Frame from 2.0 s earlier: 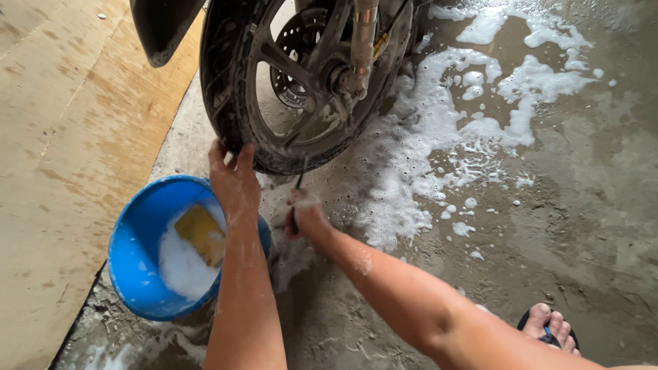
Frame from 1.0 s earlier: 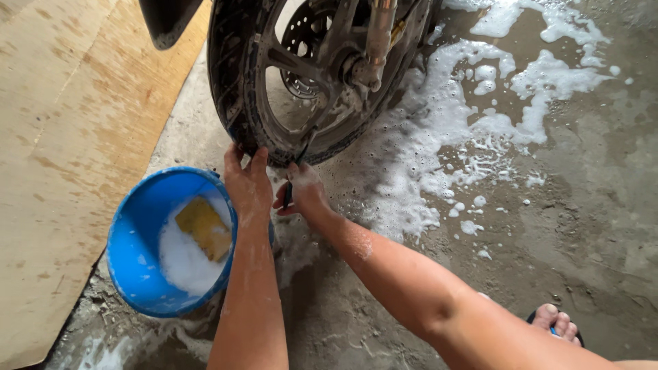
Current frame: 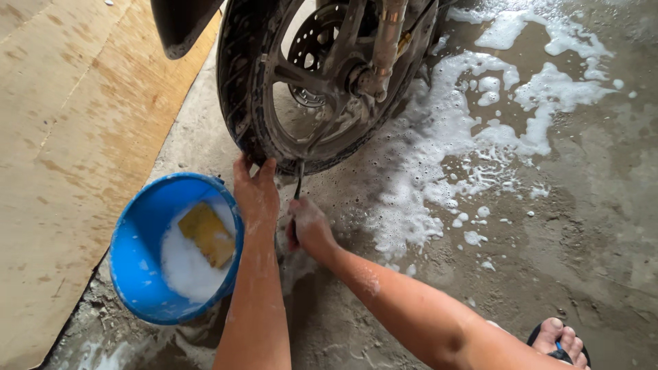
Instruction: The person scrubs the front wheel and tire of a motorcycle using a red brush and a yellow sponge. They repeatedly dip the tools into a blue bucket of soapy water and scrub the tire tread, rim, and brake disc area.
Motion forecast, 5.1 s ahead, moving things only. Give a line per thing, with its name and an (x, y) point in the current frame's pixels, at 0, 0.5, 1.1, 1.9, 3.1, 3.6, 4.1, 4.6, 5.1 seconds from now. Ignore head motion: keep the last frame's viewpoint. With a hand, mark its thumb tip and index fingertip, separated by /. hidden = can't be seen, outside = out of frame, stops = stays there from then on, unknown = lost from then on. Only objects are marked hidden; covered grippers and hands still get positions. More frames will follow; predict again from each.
small red and black brush: (297, 193) (305, 187) (330, 164) (284, 171) (292, 185) (290, 180) (293, 176) (343, 165) (292, 197)
left hand: (271, 158)/(254, 146) (270, 159)/(256, 148) (267, 148)/(231, 131) (264, 152)/(239, 131) (275, 158)/(257, 138) (270, 150)/(232, 129) (269, 152)/(232, 132) (270, 155)/(236, 137) (275, 161)/(255, 152)
right hand: (296, 201)/(297, 203) (308, 207)/(302, 196) (333, 183)/(331, 183) (289, 206)/(284, 204) (297, 200)/(289, 203) (289, 186)/(277, 205) (294, 181)/(282, 199) (339, 168)/(330, 185) (292, 191)/(280, 202)

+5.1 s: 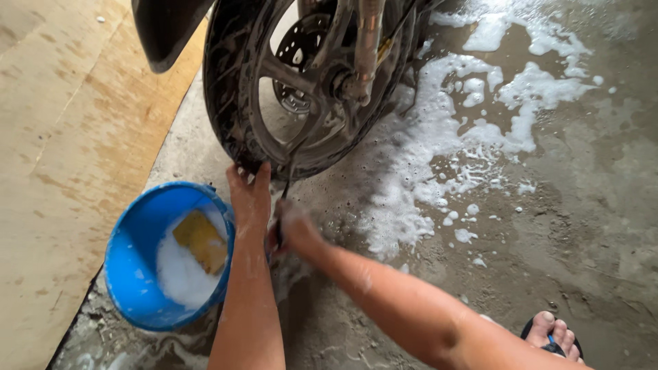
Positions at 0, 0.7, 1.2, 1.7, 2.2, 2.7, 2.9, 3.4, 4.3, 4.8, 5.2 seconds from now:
small red and black brush: (284, 197) (284, 188) (287, 192) (292, 185) (310, 179) (307, 178) (305, 177) (302, 176) (281, 177) (267, 178) (273, 177)
motorcycle front wheel with black tire: (316, 75) (315, 67) (312, 70) (308, 75) (308, 79) (311, 74) (311, 72) (308, 68) (311, 68) (304, 63) (304, 78)
left hand: (266, 162)/(246, 156) (268, 165)/(250, 159) (267, 165)/(251, 152) (262, 162)/(232, 144) (249, 154)/(215, 136) (252, 156)/(234, 143) (255, 155)/(235, 143) (257, 160)/(241, 152) (260, 161)/(244, 154) (258, 166)/(250, 158) (251, 160)/(225, 145)
right hand: (284, 192)/(273, 203) (283, 192)/(275, 206) (285, 202)/(281, 214) (290, 198)/(290, 195) (318, 199)/(311, 192) (300, 196)/(298, 192) (301, 190)/(304, 188) (295, 183)/(292, 199) (313, 206)/(313, 203) (268, 190)/(263, 209) (273, 171)/(267, 197)

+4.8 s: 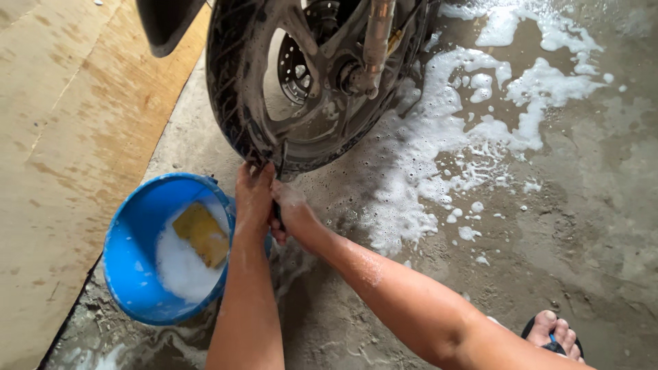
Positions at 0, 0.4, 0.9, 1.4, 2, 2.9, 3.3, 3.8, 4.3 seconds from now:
small red and black brush: (279, 179) (284, 178) (289, 179) (283, 174) (288, 183) (290, 154) (307, 168) hidden hidden
motorcycle front wheel with black tire: (321, 68) (307, 90) (306, 86) (309, 91) (312, 85) (313, 82) (308, 85) (310, 86) (318, 79)
left hand: (269, 166)/(261, 157) (264, 160)/(239, 144) (269, 160)/(256, 147) (269, 165)/(247, 150) (274, 169)/(256, 156) (273, 164)/(256, 150) (264, 159)/(239, 142) (254, 156)/(227, 146) (261, 156)/(236, 150)
right hand: (279, 190)/(272, 209) (285, 172)/(278, 197) (288, 180)/(282, 202) (280, 188)/(268, 207) (284, 188)/(276, 206) (290, 170)/(289, 192) (302, 183)/(304, 194) (290, 191)/(289, 188) (286, 199)/(286, 202)

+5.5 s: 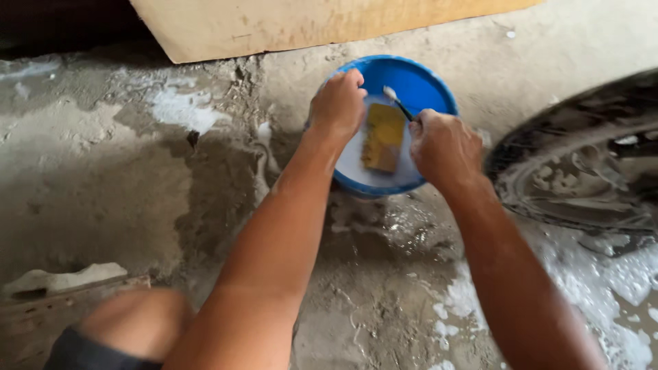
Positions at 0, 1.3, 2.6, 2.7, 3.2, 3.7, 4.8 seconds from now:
yellow sponge: (382, 137) hidden (508, 129) (617, 119) outside outside outside
motorcycle front wheel with black tire: (601, 164) (601, 164) (601, 164) (601, 164) outside outside outside
left hand: (365, 88)/(360, 80) (337, 144)/(333, 129) (343, 152)/(344, 134) (358, 145)/(364, 127) outside outside outside
right hand: (415, 122)/(423, 122) (342, 150)/(343, 145) (504, 122)/(486, 109) (609, 129)/(607, 87) outside outside outside

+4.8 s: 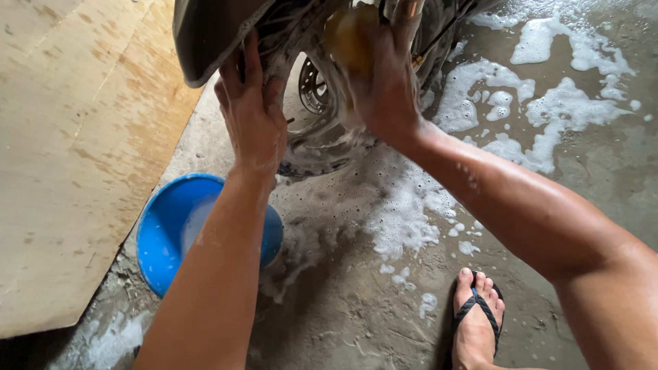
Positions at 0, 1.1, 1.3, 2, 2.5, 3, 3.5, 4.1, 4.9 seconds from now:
yellow sponge: (352, 43) (315, 76) (329, 93) (318, 105) (337, 127) (336, 134) (311, 184) (320, 82) (325, 67)
motorcycle front wheel with black tire: (329, 72) (343, 95) (344, 99) (358, 84) (358, 74) (358, 74) (361, 80) (355, 65) (345, 64)
left hand: (276, 83)/(251, 37) (263, 129)/(224, 91) (267, 124)/(228, 87) (272, 132)/(231, 97) (284, 78)/(251, 40) (282, 82)/(251, 45) (274, 97)/(239, 52) (262, 105)/(228, 61) (257, 124)/(219, 87)
right hand: (354, 56)/(364, 24) (335, 80)/(324, 68) (342, 97)/(339, 85) (326, 103)/(318, 71) (344, 136)/(330, 122) (338, 147)/(338, 116) (307, 174)/(305, 161) (330, 92)/(335, 82) (344, 80)/(354, 61)

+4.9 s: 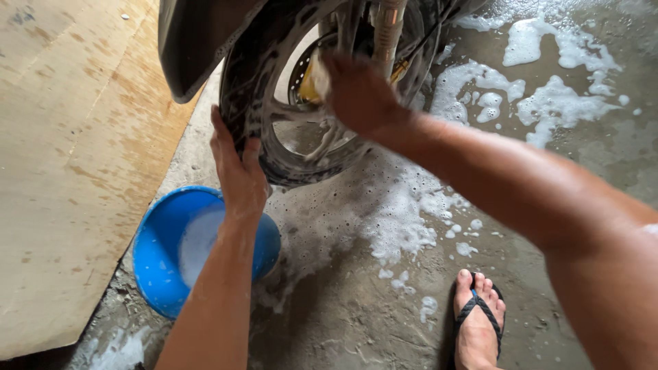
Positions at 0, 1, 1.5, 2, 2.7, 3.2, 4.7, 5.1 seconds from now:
yellow sponge: (316, 79) (311, 121) (320, 140) (329, 133) (331, 137) (307, 125) (290, 162) (315, 107)
motorcycle front wheel with black tire: (329, 78) (362, 85) (337, 86) (338, 88) (337, 93) (340, 84) (333, 95) (339, 89)
left hand: (252, 139)/(213, 107) (297, 46)/(281, 20) (251, 128)/(222, 90) (253, 135)/(222, 99) (255, 135)/(226, 100) (254, 154)/(223, 123) (239, 137)/(224, 122) (256, 124)/(229, 92)
right hand: (336, 91)/(344, 71) (320, 95)/(321, 82) (331, 146)/(310, 139) (348, 144)/(330, 137) (337, 146)/(330, 121) (307, 119)/(301, 114) (286, 160)/(278, 151) (317, 126)/(320, 95)

